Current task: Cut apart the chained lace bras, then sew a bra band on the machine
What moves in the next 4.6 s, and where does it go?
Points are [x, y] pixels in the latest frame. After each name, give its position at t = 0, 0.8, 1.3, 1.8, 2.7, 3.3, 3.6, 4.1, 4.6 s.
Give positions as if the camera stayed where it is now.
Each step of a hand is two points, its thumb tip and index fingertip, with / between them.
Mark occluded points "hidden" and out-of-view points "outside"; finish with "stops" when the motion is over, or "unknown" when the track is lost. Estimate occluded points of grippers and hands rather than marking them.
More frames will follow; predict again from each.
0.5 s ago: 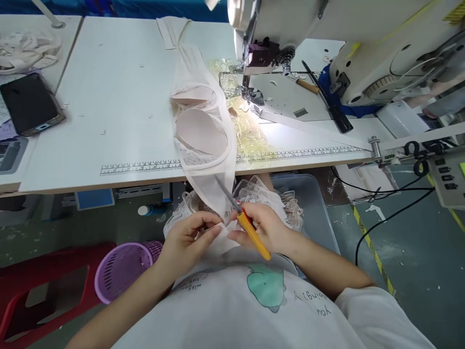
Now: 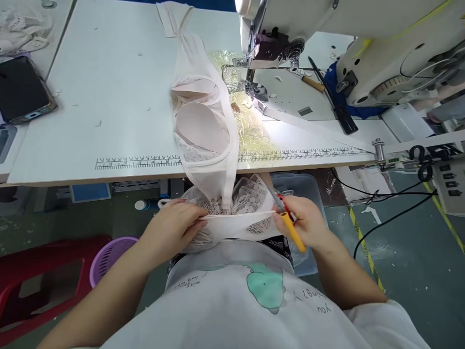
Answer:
red and yellow handled scissors: [286, 215] [233, 224] [254, 228] [283, 196] [269, 214] [260, 220] [259, 221] [286, 226] [218, 241]
pale pink lace bra: [229, 229] [214, 235] [209, 235] [249, 230] [236, 237] [229, 236] [226, 237] [232, 228] [192, 236]
left hand: [206, 220]/[207, 223] [208, 232]/[195, 240] [185, 221]/[190, 228] [245, 211]/[238, 222] [244, 208]/[221, 221] [238, 205]/[217, 213] [239, 206]/[216, 215] [227, 207]/[230, 214] unknown
right hand: [273, 217]/[289, 223] [242, 236]/[248, 230] [239, 242]/[245, 234] [259, 212]/[259, 199] [288, 243]/[262, 226] [263, 251]/[263, 233] [252, 240]/[269, 234] [259, 251]/[262, 224] [228, 238]/[228, 241]

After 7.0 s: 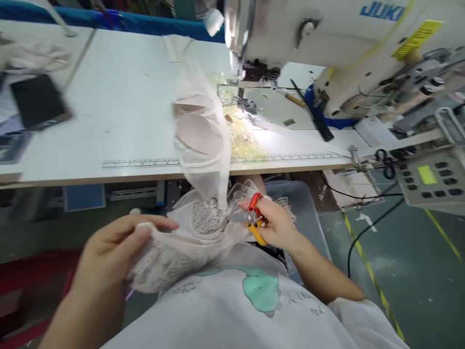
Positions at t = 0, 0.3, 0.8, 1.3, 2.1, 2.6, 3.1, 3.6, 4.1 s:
red and yellow handled scissors: [254, 217] [191, 265] [209, 257] [279, 189] [185, 223] [239, 198] [229, 177] [177, 272] [224, 199]
pale pink lace bra: [182, 254] [162, 257] [166, 250] [224, 201] stops
pale pink lace bra: [201, 118] [201, 118] [201, 118] [201, 118] [154, 199] [174, 211] [179, 213] [173, 236] [174, 251]
pale pink lace bra: hidden hidden hidden hidden [175, 30] [184, 69] [191, 75] [194, 98] [201, 110]
right hand: [246, 223]/[240, 216] [198, 251]/[206, 252] [215, 250]/[211, 250] [267, 194]/[272, 194] [143, 251]/[158, 249] [212, 204]/[221, 204] [228, 188]/[231, 182] [196, 264]/[194, 263] [234, 208]/[236, 205]

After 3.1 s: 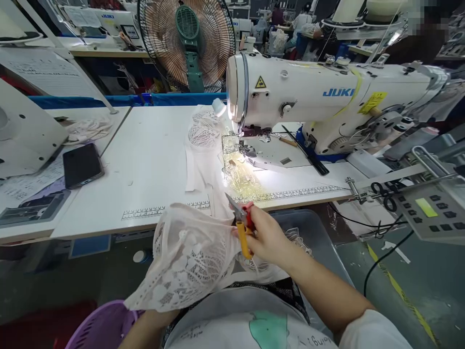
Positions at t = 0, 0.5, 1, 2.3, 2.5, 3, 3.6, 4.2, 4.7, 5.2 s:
red and yellow handled scissors: [242, 223] [195, 334] [238, 243] [223, 232] [222, 232] [222, 236] [253, 274] [252, 266] [245, 251] [279, 235]
pale pink lace bra: [193, 257] [185, 289] [193, 303] [229, 277] [229, 277] [230, 281] [216, 283] [214, 284] [233, 281] [227, 266]
pale pink lace bra: [206, 133] [209, 151] [213, 157] stops
left hand: [174, 260]/[180, 247] [195, 320]/[198, 283] [186, 283]/[189, 290] [229, 256]/[222, 252] [231, 256]/[223, 252] [232, 256]/[229, 254] [219, 255]/[214, 260] [219, 255]/[214, 264] [235, 264]/[236, 258] [221, 262]/[218, 269]
right hand: [242, 234]/[244, 228] [214, 324]/[213, 323] [249, 253]/[250, 250] [236, 246]/[245, 236] [235, 246]/[243, 235] [235, 252]/[242, 238] [249, 308]/[260, 286] [242, 286]/[263, 276] [240, 266]/[254, 263] [272, 242]/[275, 245]

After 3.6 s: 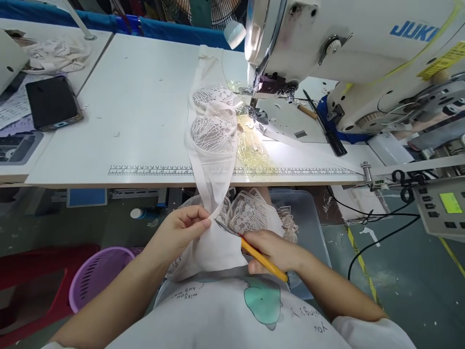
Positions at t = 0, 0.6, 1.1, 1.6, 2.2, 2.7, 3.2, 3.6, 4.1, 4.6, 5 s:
red and yellow handled scissors: [247, 244] [247, 237] [243, 222] [280, 211] [241, 229] [263, 236] [272, 217] [273, 217] [259, 243] [273, 244] [275, 246]
pale pink lace bra: [209, 250] [207, 251] [227, 250] [221, 235] [212, 243] [224, 239] [247, 241] [244, 237] [229, 230] [232, 233] [231, 237]
left hand: [214, 223]/[208, 228] [215, 223]/[208, 231] [231, 234]/[232, 228] [215, 230]/[211, 235] [191, 231]/[197, 234] [212, 222]/[219, 198] [246, 228]/[252, 211] [245, 219]/[241, 227] [230, 209]/[224, 211] [226, 216]/[222, 218] [219, 225]/[216, 219]
right hand: [240, 275]/[253, 255] [235, 254]/[257, 247] [236, 236]/[251, 235] [272, 217]/[275, 220] [247, 239]/[250, 239] [251, 239]/[265, 240] [249, 223]/[255, 217] [251, 220]/[255, 213] [251, 242]/[254, 239] [257, 243]/[261, 245] [257, 242]/[264, 245]

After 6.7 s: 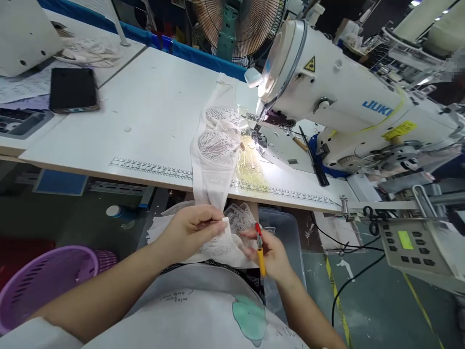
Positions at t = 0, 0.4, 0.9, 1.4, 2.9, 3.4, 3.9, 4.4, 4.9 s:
red and yellow handled scissors: [260, 252] [263, 227] [255, 237] [251, 248] [244, 256] [268, 254] [275, 251] [219, 250] [239, 252]
pale pink lace bra: [222, 247] [238, 256] [226, 252] [217, 251] [193, 240] [184, 238] [197, 244] [194, 247] [196, 256]
left hand: [224, 223]/[224, 232] [238, 236]/[235, 245] [233, 230]/[222, 240] [232, 228]/[217, 236] [180, 212]/[168, 214] unknown
right hand: [244, 249]/[245, 238] [237, 240]/[246, 228] [255, 260]/[248, 250] [243, 273]/[257, 259] [240, 252]/[238, 255] [254, 252]/[257, 251] [263, 251]/[266, 250] [224, 239]/[218, 240] [224, 255]/[225, 251]

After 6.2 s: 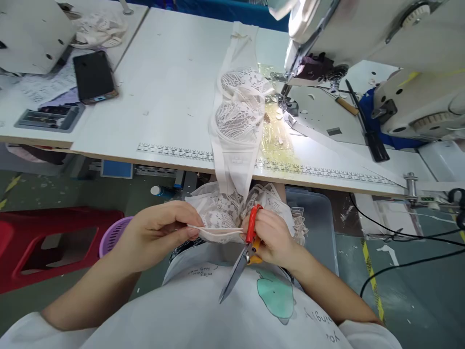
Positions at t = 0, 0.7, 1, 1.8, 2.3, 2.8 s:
red and yellow handled scissors: [248, 249] [265, 257] [262, 242] [264, 256] [247, 251] [251, 246]
pale pink lace bra: [219, 235] [226, 244] [231, 237] [227, 242] [227, 245] [237, 244]
left hand: [196, 228]/[203, 231] [205, 231]/[203, 238] [205, 229]/[213, 236] [197, 235]/[207, 243] [212, 252]/[222, 249] [235, 241]/[236, 243]
right hand: [248, 235]/[248, 241] [253, 257]/[255, 259] [250, 243]/[253, 240] [253, 248]/[252, 249] [237, 249]/[245, 251] [247, 245]/[250, 249]

